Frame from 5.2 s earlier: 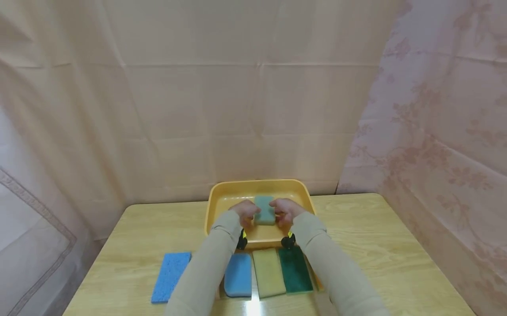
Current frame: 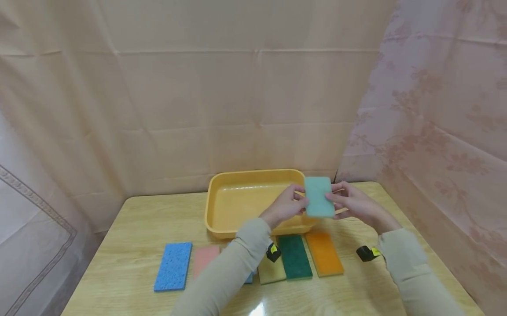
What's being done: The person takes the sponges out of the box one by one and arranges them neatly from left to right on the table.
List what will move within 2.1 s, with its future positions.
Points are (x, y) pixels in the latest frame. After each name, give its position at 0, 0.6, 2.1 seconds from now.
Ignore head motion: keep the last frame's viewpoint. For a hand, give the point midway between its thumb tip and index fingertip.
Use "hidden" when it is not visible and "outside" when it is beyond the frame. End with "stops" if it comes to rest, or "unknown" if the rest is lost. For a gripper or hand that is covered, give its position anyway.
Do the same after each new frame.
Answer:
pale mint green sponge: (318, 197) (334, 208) (345, 237)
left hand: (309, 196) (323, 209) (337, 244)
right hand: (328, 193) (342, 204) (351, 228)

